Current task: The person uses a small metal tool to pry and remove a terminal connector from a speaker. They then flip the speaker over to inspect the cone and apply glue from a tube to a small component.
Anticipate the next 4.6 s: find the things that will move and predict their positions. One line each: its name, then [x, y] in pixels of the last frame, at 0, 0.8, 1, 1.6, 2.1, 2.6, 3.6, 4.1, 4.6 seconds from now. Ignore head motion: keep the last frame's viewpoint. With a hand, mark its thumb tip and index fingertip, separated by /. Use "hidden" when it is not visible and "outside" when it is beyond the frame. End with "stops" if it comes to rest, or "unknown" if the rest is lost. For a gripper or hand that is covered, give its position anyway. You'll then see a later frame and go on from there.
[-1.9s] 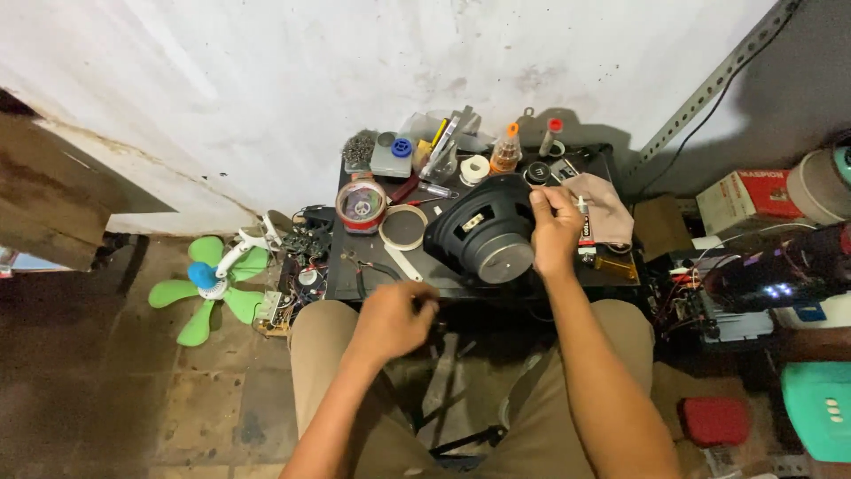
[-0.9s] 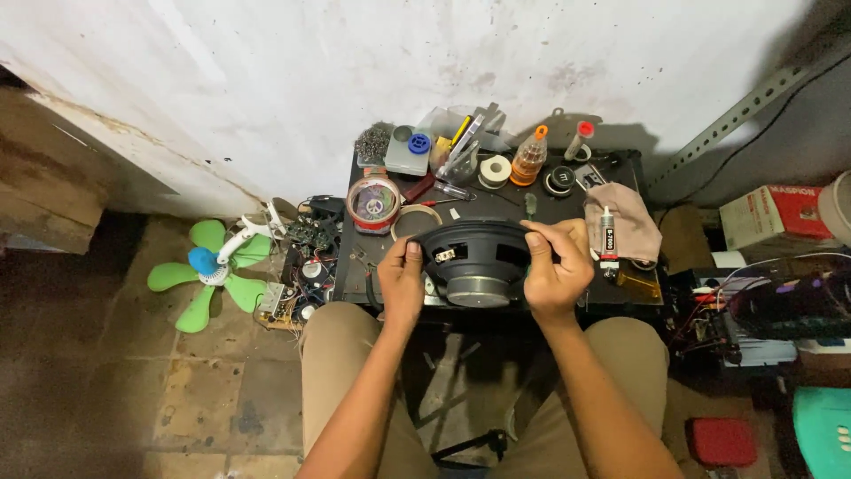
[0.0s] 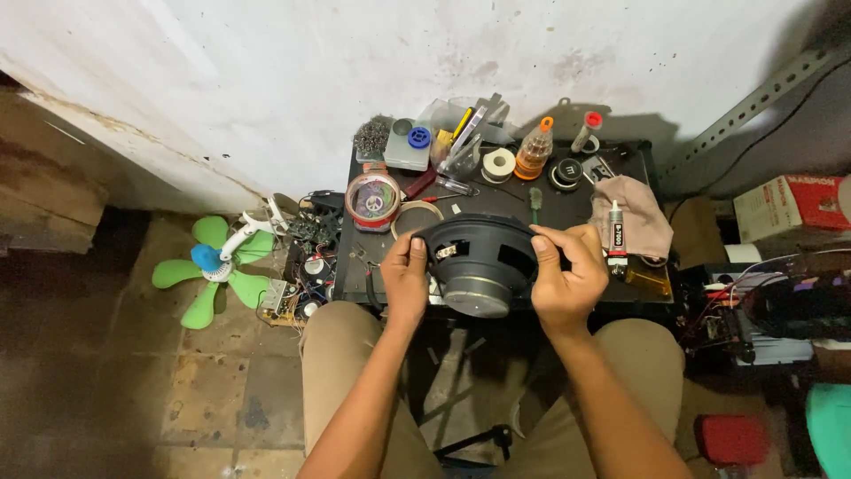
black speaker driver: [479, 263] [495, 249] stops
left hand: [413, 237]/[427, 230] [455, 197]/[467, 203] [458, 198]/[469, 205] [458, 200]/[470, 208] [458, 200]/[471, 209] [460, 203]/[468, 205] stops
right hand: [540, 232]/[534, 226] [552, 232]/[559, 213] [519, 257]/[520, 224] [482, 298]/[492, 232] [482, 290]/[496, 232] [590, 201]/[574, 189] [524, 236]/[495, 223] [520, 243]/[505, 218] [528, 240]/[529, 225]

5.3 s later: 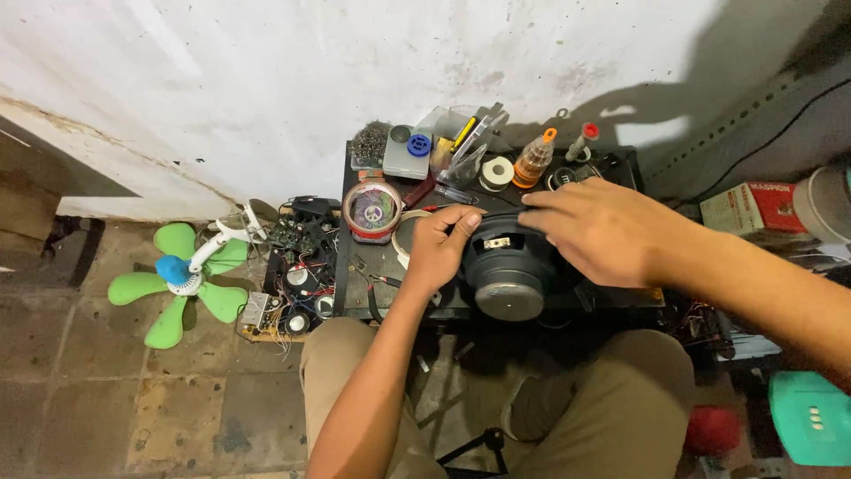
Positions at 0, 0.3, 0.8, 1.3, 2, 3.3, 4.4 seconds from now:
black speaker driver: [513, 262] [512, 263] [530, 247] [513, 251] [510, 262] [497, 264] [505, 255]
left hand: [474, 208]/[488, 213] [472, 208]/[485, 212] [469, 214]/[481, 221] [460, 206]/[471, 216] [436, 211]/[466, 232] [419, 244]/[433, 232] [472, 230]/[451, 199]
right hand: [554, 236]/[527, 220] [545, 219]/[541, 218] [579, 192]/[572, 206] [554, 194]/[554, 200] [549, 260]/[559, 251] [568, 263]/[542, 250] [570, 280]/[554, 269]

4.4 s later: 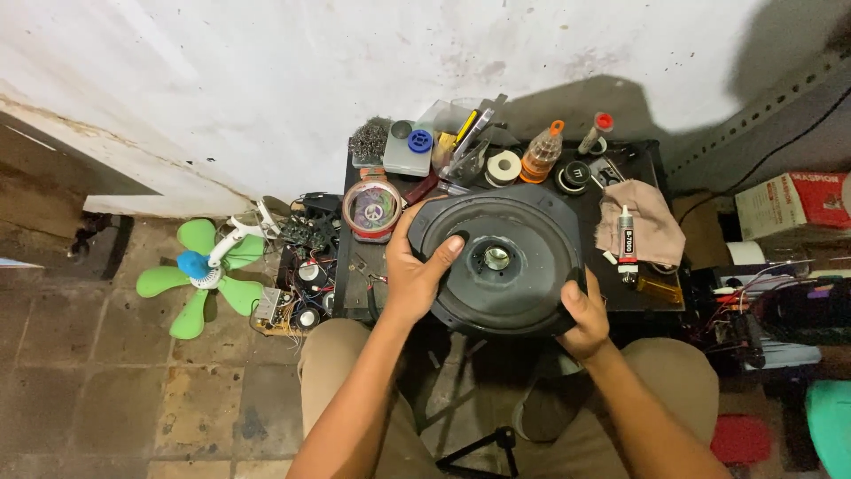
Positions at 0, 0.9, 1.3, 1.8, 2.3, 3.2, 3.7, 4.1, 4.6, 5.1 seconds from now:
left hand: [460, 236]/[440, 202] [474, 223]/[466, 206] [485, 233]/[465, 203] [443, 201]/[451, 200] [450, 207]/[452, 206] [440, 230]/[446, 230] [442, 232]/[448, 231] [441, 234]/[445, 232] [442, 233]/[445, 233] [459, 243]/[441, 231]
right hand: [572, 287]/[554, 274] [531, 236]/[531, 246] [528, 252]/[532, 253] [524, 243]/[532, 249] [522, 245]/[531, 248] [468, 234]/[479, 180] [473, 228]/[487, 177] [481, 222]/[494, 174] [462, 246]/[479, 184] [516, 219]/[541, 176]

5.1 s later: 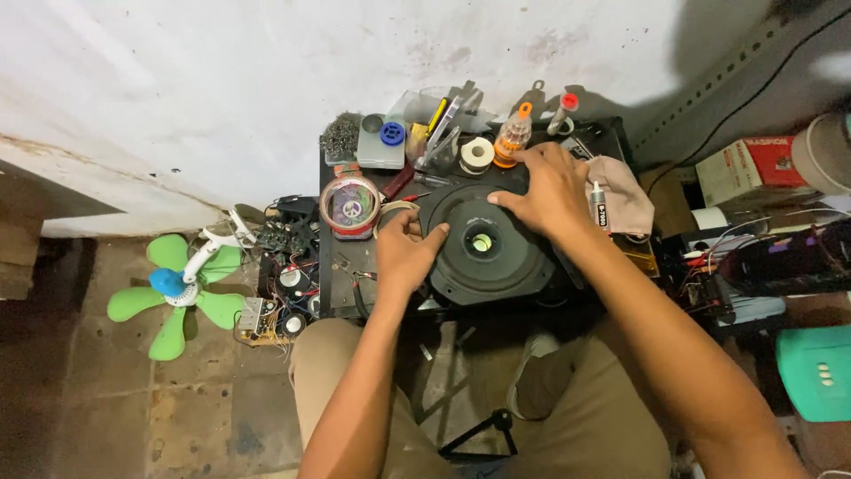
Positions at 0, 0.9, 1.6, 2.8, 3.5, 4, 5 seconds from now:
black speaker driver: [485, 242] [484, 242] [484, 241] [461, 242] [478, 232] [478, 234] [483, 237]
left hand: [441, 231]/[421, 221] [440, 232]/[426, 223] [417, 226]/[412, 213] [410, 263]/[359, 191] [368, 259]/[368, 182] [356, 246]/[386, 180] [433, 218]/[408, 174]
right hand: [494, 203]/[515, 158] [470, 207]/[496, 166] [544, 206]/[534, 208] [536, 209]/[537, 194] [562, 192]/[559, 180] [557, 205]/[546, 187] [545, 207]/[548, 199]

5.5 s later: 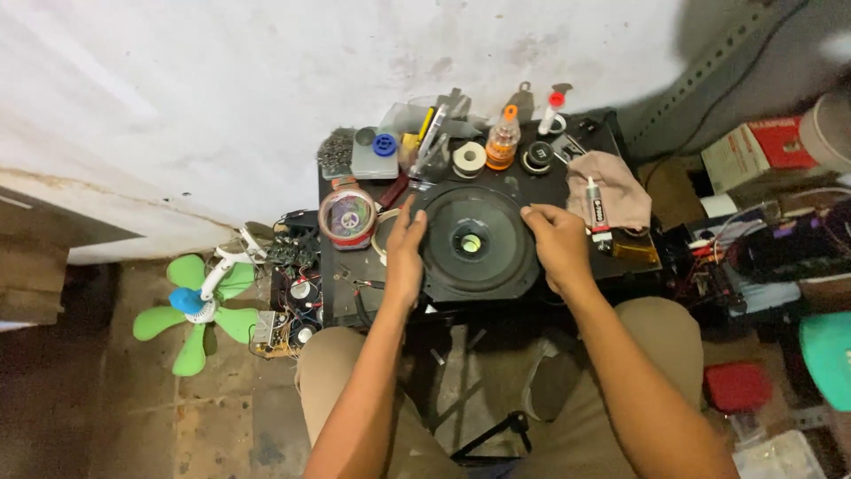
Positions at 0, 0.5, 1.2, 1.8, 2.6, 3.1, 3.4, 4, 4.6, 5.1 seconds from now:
B-7000 glue tube: [597, 209] [597, 209] [597, 209] [597, 209] [597, 209] [599, 202] [597, 196] [611, 177] stops
pink cloth: [610, 192] [610, 192] [610, 192] [610, 192] [610, 192] [610, 192] [610, 192] [599, 187] [596, 183] [588, 186]
left hand: [420, 212]/[411, 196] [455, 245]/[448, 242] [456, 243]/[449, 239] [462, 249]/[453, 251] [459, 247]/[452, 251] [402, 225]/[414, 226] [414, 220]/[430, 217] [589, 170]/[588, 159] [595, 151]/[594, 154] [597, 145]/[590, 156]
right hand: [526, 208]/[528, 204] [482, 262]/[495, 251] [506, 246]/[517, 237] [480, 270]/[501, 262] [483, 270]/[501, 262] [585, 205]/[600, 200] [583, 202]/[600, 197] [602, 181]/[608, 173] [605, 180]/[608, 167] [614, 173]/[604, 165]

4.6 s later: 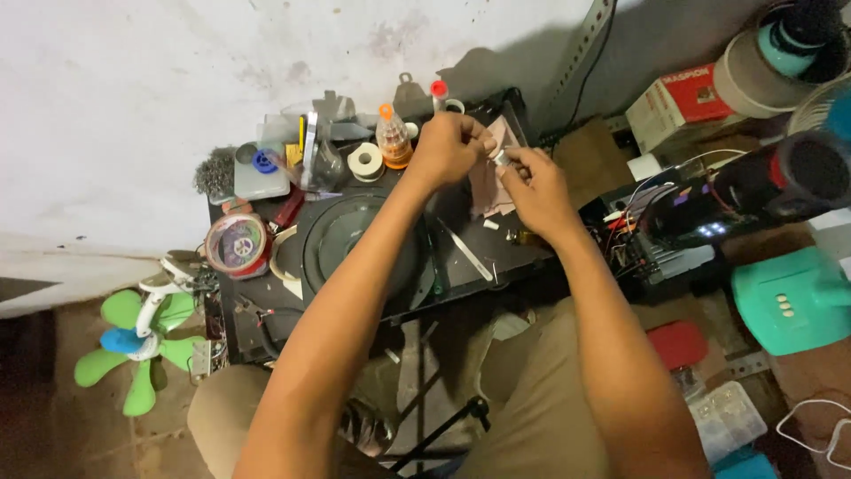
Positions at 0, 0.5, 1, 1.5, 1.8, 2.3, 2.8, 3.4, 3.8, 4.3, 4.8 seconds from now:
B-7000 glue tube: [508, 165] [506, 159] [510, 156] [508, 156] [507, 157] [512, 154] [498, 194] [363, 294] [322, 333] [329, 340] [343, 332]
pink cloth: [493, 173] [486, 177] [487, 179] [489, 180] [491, 181] [483, 173] [477, 167] stops
left hand: [487, 139]/[488, 142] [489, 132]/[482, 145] [479, 133]/[473, 140] [480, 136]/[478, 140] [486, 134]/[475, 138] [463, 141]/[458, 143] [477, 167]/[487, 140] [374, 294]/[391, 267] [351, 311]/[373, 305] [360, 319]/[384, 311] [371, 324]/[387, 302]
right hand: [501, 168]/[504, 154] [507, 161]/[500, 152] [511, 160]/[508, 152] [510, 164]/[512, 151] [505, 164]/[508, 157] [509, 159]/[503, 148] [506, 187]/[489, 169] [381, 297]/[401, 256] [363, 299]/[350, 283] [366, 309]/[358, 316] [383, 290]/[390, 313]

